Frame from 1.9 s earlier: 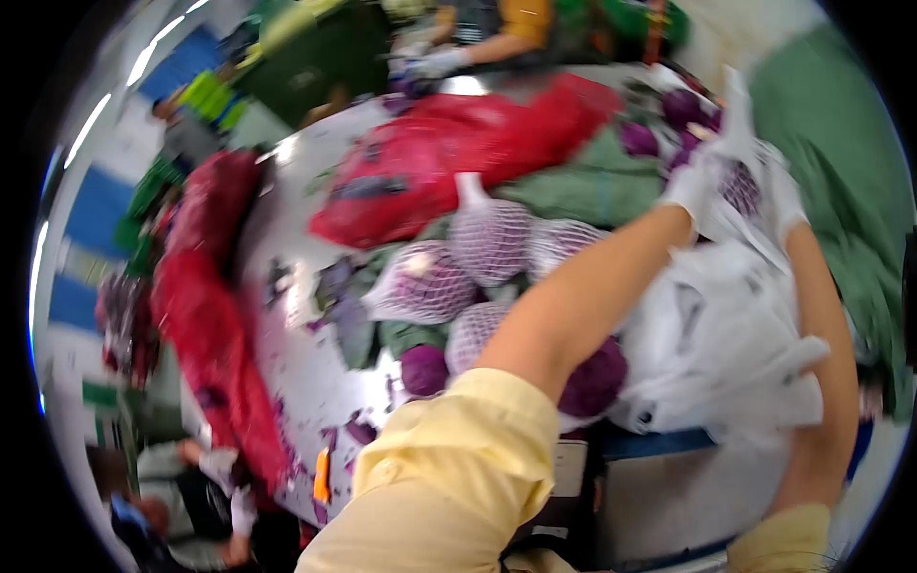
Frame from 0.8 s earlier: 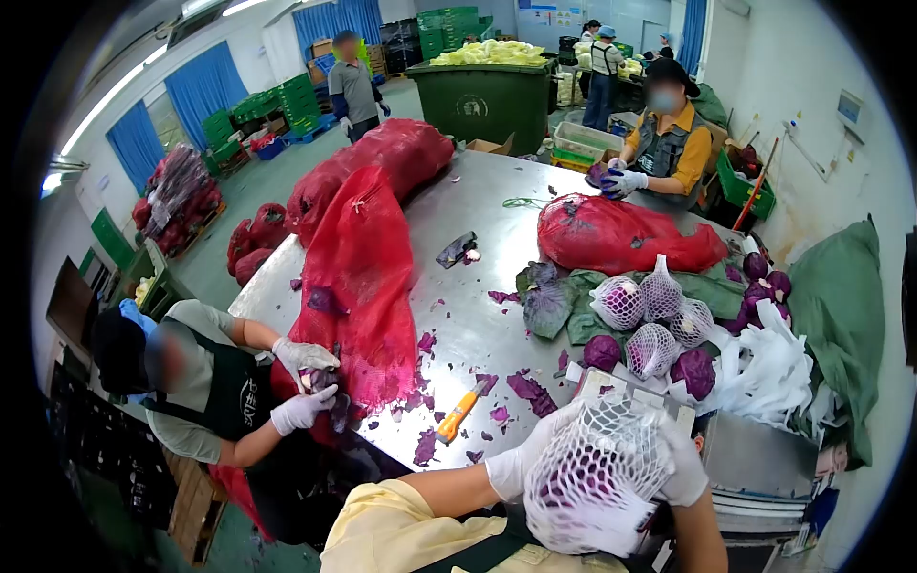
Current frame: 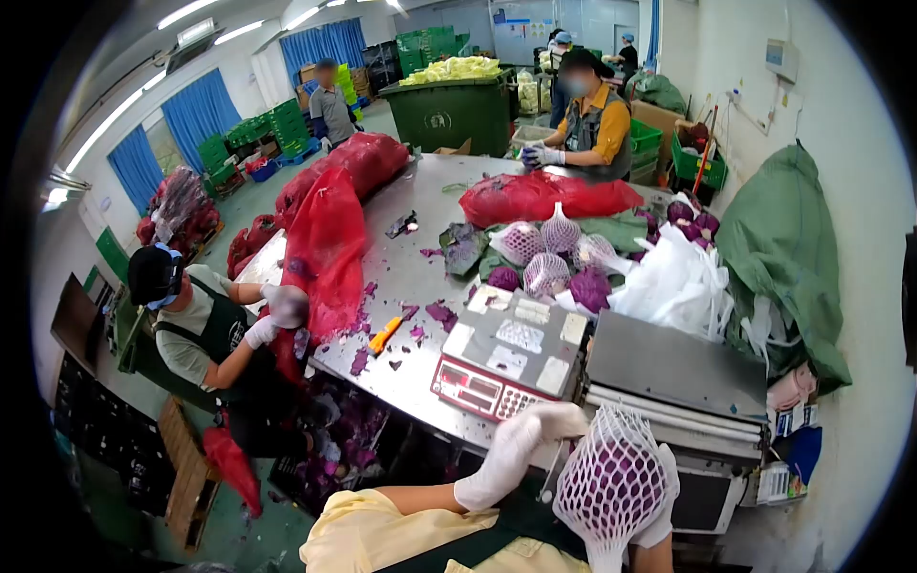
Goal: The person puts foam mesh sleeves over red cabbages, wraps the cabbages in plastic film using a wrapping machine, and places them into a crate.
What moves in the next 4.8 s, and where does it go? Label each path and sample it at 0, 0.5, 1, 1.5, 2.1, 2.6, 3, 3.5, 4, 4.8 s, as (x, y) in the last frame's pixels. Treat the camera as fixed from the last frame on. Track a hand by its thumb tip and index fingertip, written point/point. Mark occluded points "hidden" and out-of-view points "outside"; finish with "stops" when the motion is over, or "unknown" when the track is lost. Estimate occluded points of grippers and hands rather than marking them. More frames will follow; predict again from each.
red cabbage in white foam net: (610, 484) (648, 450) (706, 367) (718, 346) (722, 350) (739, 349) (739, 349) (730, 358) (695, 477) (637, 527)
left hand: (543, 419)/(571, 413) (647, 409)/(656, 407) (694, 329)/(701, 332) (709, 310)/(708, 315) (709, 319)/(706, 321) (656, 374)/(684, 372) (702, 348)/(701, 350) (731, 361)/(722, 331) (684, 464)/(678, 471) (612, 529)/(614, 527)
right hand: (666, 449)/(630, 436) (691, 419)/(668, 411) (747, 337)/(724, 331) (746, 317)/(730, 316) (741, 323)/(731, 320) (767, 412)/(758, 402) (802, 377)/(802, 378) (735, 387)/(734, 346) (718, 485)/(700, 488) (665, 539)/(664, 540)

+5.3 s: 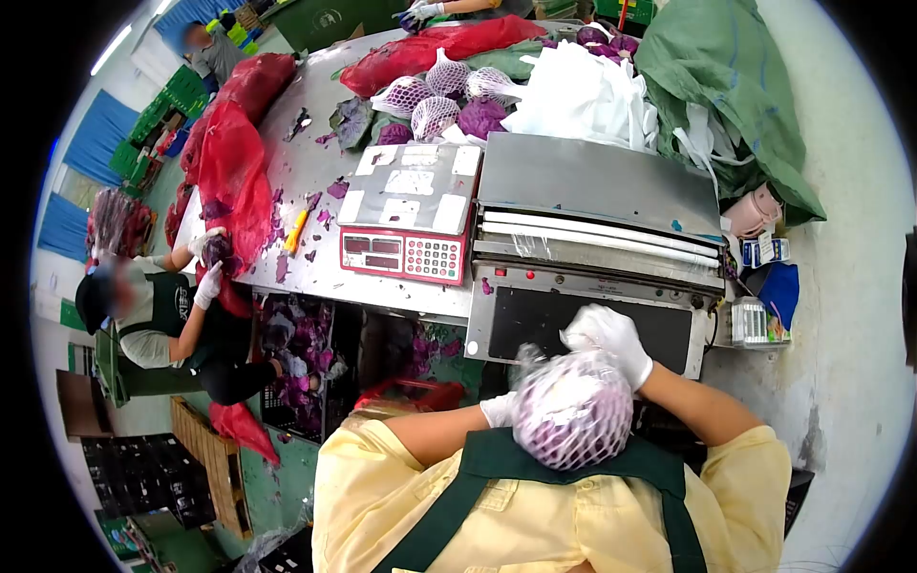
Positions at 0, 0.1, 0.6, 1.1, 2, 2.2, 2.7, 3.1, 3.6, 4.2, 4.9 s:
red cabbage in white foam net: (572, 410) (553, 410) (711, 347) outside hidden hidden hidden hidden hidden hidden hidden
red cabbage in white foam net: (436, 119) (436, 119) (436, 119) (436, 119) (436, 119) (436, 119) (425, 111) (490, 80) (625, 160) (627, 161) (632, 174)
left hand: (573, 375)/(596, 376) (552, 354)/(582, 358) (645, 256)/(657, 291) (790, 350)/(781, 341) (428, 126)/(429, 124) (411, 106)/(402, 107) (400, 93)/(409, 104) (446, 57)/(480, 54) (600, 120)/(603, 130) (557, 202)/(572, 194) (625, 165)/(608, 138)
right hand: (556, 347)/(554, 345) (541, 337)/(530, 343) (724, 319)/(705, 290) outside (748, 208)/(738, 201) (481, 81)/(477, 80) (406, 88)/(421, 90) (505, 39)/(494, 44) (653, 124)/(638, 130) (701, 232)/(697, 227) (649, 185)/(637, 136)

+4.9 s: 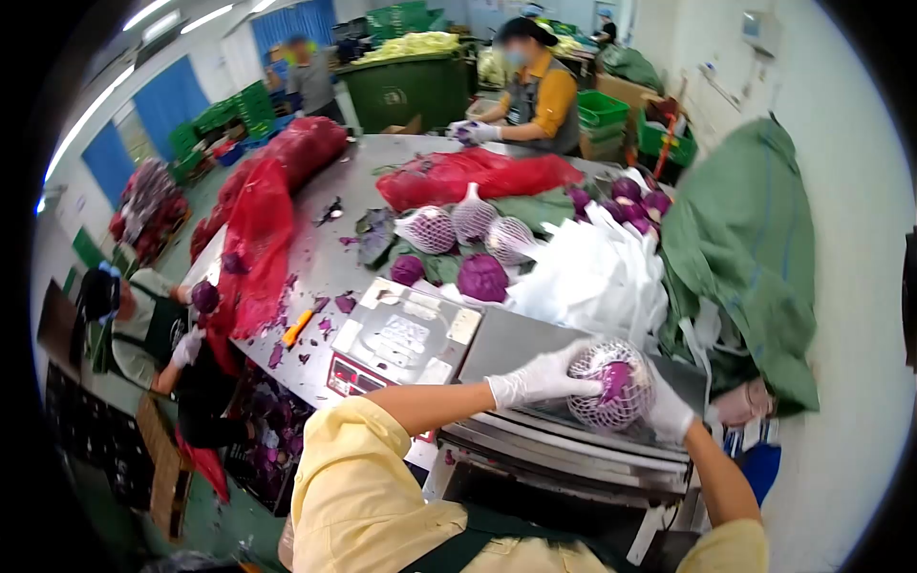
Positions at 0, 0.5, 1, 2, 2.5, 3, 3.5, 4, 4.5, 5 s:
red cabbage in white foam net: (610, 385) (551, 527) (534, 546) outside (418, 528) (631, 570) hidden hidden hidden hidden
left hand: (596, 396)/(596, 348) (525, 505)/(542, 537) (459, 523)/(463, 540) outside (406, 464)/(421, 453) (600, 483)/(608, 479) outside outside (371, 323)/(367, 306) (423, 226)/(398, 195)
right hand: (619, 408)/(626, 352) (578, 561)/(555, 548) (604, 567)/outside (430, 554)/(423, 547) (442, 520)/(423, 497) outside unknown

